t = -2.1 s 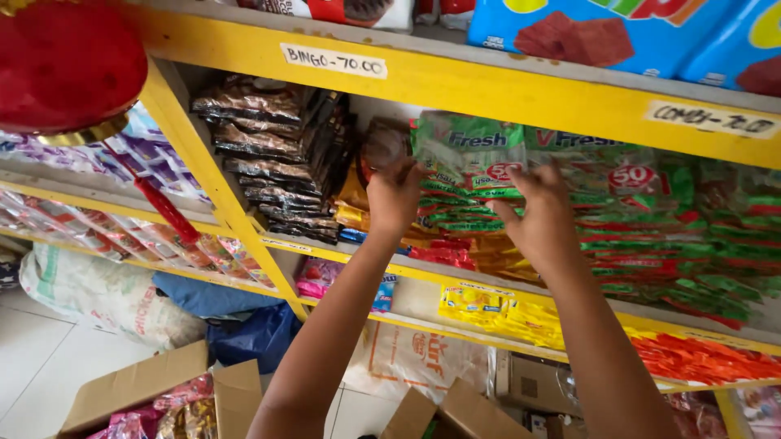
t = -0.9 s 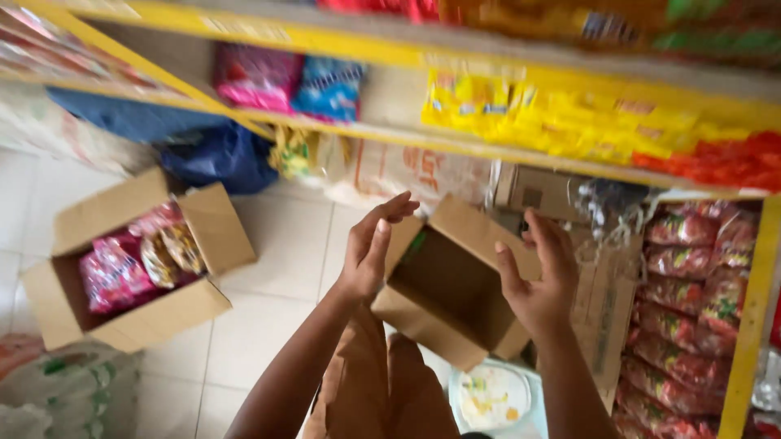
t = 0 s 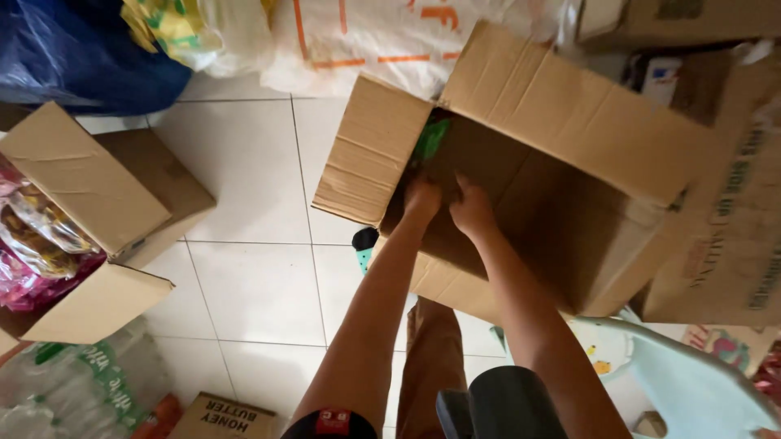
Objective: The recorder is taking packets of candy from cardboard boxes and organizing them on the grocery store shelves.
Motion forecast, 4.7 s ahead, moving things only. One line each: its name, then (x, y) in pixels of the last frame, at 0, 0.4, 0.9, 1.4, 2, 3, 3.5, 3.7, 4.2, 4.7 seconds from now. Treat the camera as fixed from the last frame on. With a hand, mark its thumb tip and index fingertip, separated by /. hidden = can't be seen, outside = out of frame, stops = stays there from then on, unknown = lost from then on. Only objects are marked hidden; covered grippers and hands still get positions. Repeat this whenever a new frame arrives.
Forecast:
bunch of green V-Fresh candy packets: (428, 143) (440, 128) (447, 150) (474, 208) hidden hidden hidden hidden hidden hidden
left hand: (434, 191)/(432, 176) (440, 186)/(434, 171) (449, 184)/(438, 171) (441, 225)/(436, 222) (476, 377)/(516, 314) unknown
right hand: (457, 191)/(454, 166) (452, 192)/(444, 167) (458, 215)/(464, 186) (492, 259)/(488, 249) (686, 438)/(759, 377) unknown

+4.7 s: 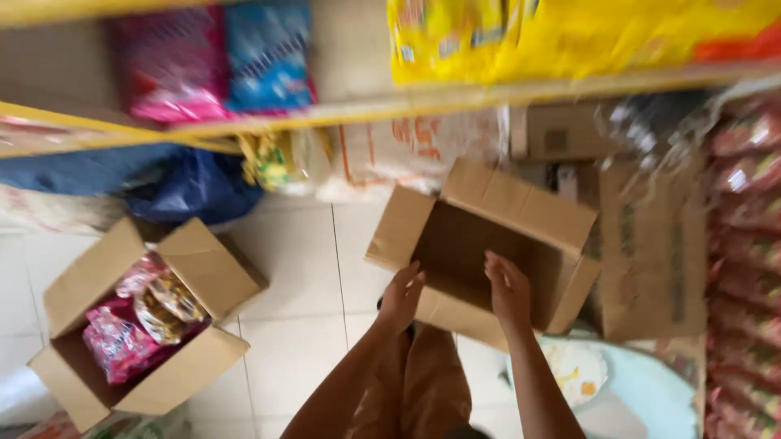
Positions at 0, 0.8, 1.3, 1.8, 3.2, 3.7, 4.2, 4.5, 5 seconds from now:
green V-Fresh candy packet: hidden hidden hidden (456, 227) (569, 316) hidden hidden hidden hidden
plain open cardboard box: (484, 256) (484, 256) (484, 256) (484, 256) (484, 256) (484, 256) (484, 256) (484, 256) (500, 264)
left hand: (421, 275)/(417, 264) (450, 218)/(447, 223) (455, 218)/(456, 221) (453, 236)/(456, 238) outside/(304, 368) unknown
right hand: (494, 262)/(491, 253) (452, 224)/(449, 222) (454, 227)/(450, 221) (476, 252)/(478, 242) outside/(708, 374) unknown

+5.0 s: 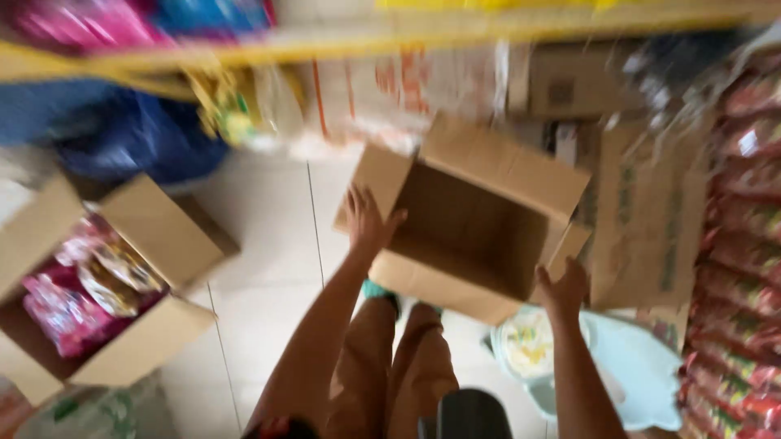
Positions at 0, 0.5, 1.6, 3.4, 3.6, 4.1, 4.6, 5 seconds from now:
plain open cardboard box: (466, 226) (468, 211) outside outside stops
small light blue plastic chair: (592, 363) (592, 363) (592, 363) (505, 213) (496, 203) (342, 248) stops
left hand: (405, 214)/(363, 185) (379, 224)/(371, 188) (317, 431)/(306, 430) unknown
right hand: (538, 268)/(569, 256) (547, 243)/(554, 247) (409, 286)/(409, 272) (556, 144)/(589, 120) (564, 183)/(584, 166) unknown

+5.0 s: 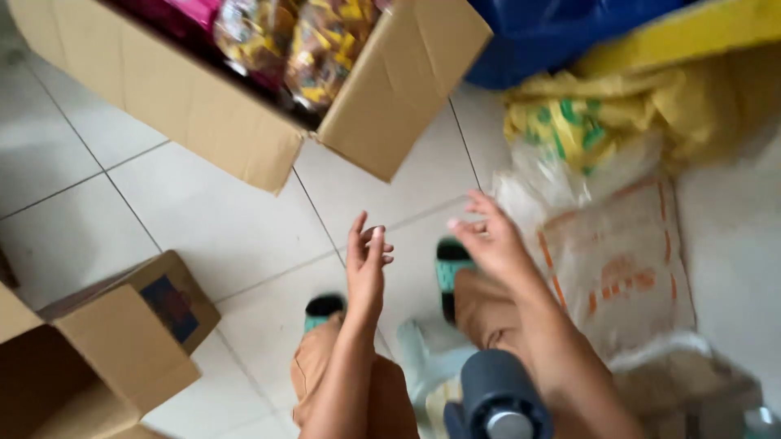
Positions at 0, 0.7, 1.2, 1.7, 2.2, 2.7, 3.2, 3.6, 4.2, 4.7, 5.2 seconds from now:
cardboard box of assorted candy bags: (262, 61) (262, 61) outside (293, 27) (319, 106) (367, 147) (387, 211) (393, 199) stops
clear bag of red candies: outside outside outside outside outside outside outside (481, 285) (516, 288) (502, 286) (751, 420)
left hand: (378, 239)/(364, 220) (350, 220)/(354, 205) (341, 97)/(328, 107) (352, 152)/(348, 146) (344, 254)/(271, 251) (312, 203)/(299, 202) (327, 228)/(282, 210) (457, 239)/(462, 198) (482, 249)/(461, 258) (482, 270)/(464, 242) outside/(699, 351)
right hand: (458, 227)/(471, 197) (472, 172)/(467, 147) (436, 152)/(426, 140) (424, 144)/(420, 117) (423, 200)/(414, 187) (443, 253)/(438, 251) (438, 324)/(439, 302) (472, 282)/(478, 261) (486, 288)/(493, 248) (505, 265)/(499, 233) (658, 359)/(696, 302)

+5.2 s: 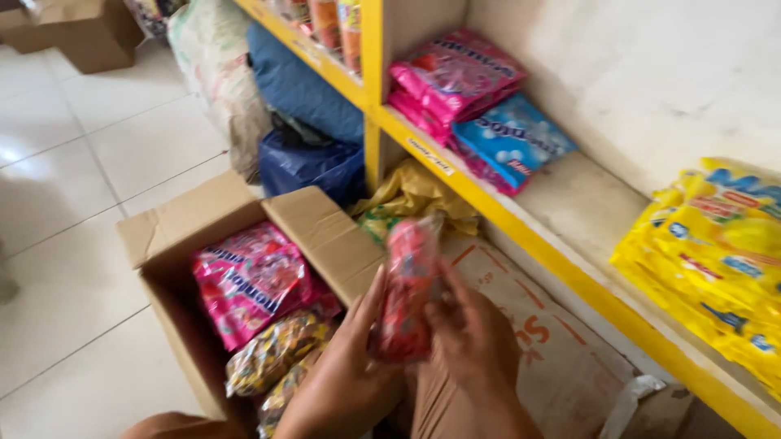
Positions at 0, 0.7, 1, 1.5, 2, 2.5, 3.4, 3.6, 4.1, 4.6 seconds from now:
clear bag of red candies: (406, 290) (592, 164) (599, 156) (582, 172) hidden hidden (567, 170) stops
clear bag of yellow-brown candies: (287, 396) (287, 396) (287, 396) (287, 396) (287, 396) (291, 344) (305, 327) (356, 321) (593, 200) (590, 201)
left hand: (405, 361)/(382, 269) (561, 220)/(573, 188) (563, 217)/(573, 187) (525, 243)/(530, 208) (293, 294)/(279, 275) (278, 372)/(266, 358) (298, 363)/(272, 342) (345, 353)/(320, 324) (592, 256)/(554, 199) (596, 239)/(579, 208)
right hand: (427, 309)/(441, 264) (583, 189)/(606, 164) (581, 190)/(601, 165) (587, 198)/(604, 168) (409, 233)/(407, 220) (307, 345)/(320, 309) (333, 328)/(336, 292) (381, 314)/(384, 277) (622, 185)/(611, 150) (608, 183)/(600, 177)

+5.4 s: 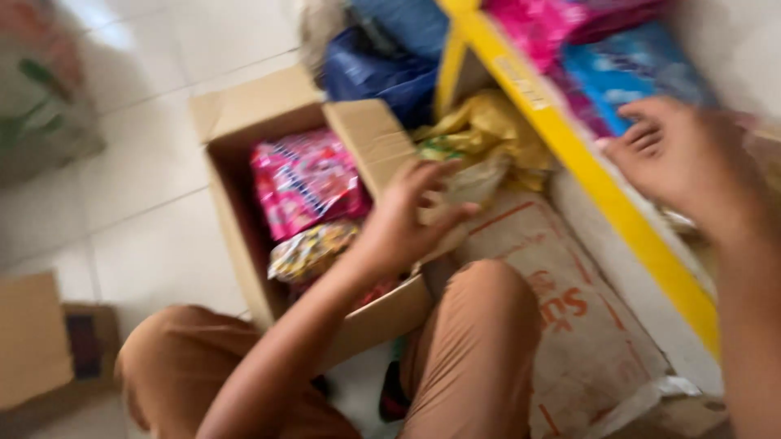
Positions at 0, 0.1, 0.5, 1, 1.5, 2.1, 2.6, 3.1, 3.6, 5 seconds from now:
clear bag of yellow-brown candies: (311, 250) (311, 250) (324, 226) (323, 244) (329, 244) (546, 242) outside (780, 208) (763, 236) hidden
left hand: (472, 216)/(459, 165) (376, 212)/(359, 176) (305, 252)/(281, 217) (298, 271)/(286, 242) (293, 264)/(298, 245) (474, 289)/(485, 244) (737, 241)/(760, 194) (714, 255)/(726, 189) (445, 219)/(452, 185) (340, 284)/(338, 260)
right hand: (603, 152)/(624, 119) (492, 179)/(504, 150) (352, 226)/(358, 197) (346, 260)/(339, 216) (365, 258)/(350, 225) (620, 272)/(581, 223) outside outside (756, 174)/outside (379, 267)/(358, 252)

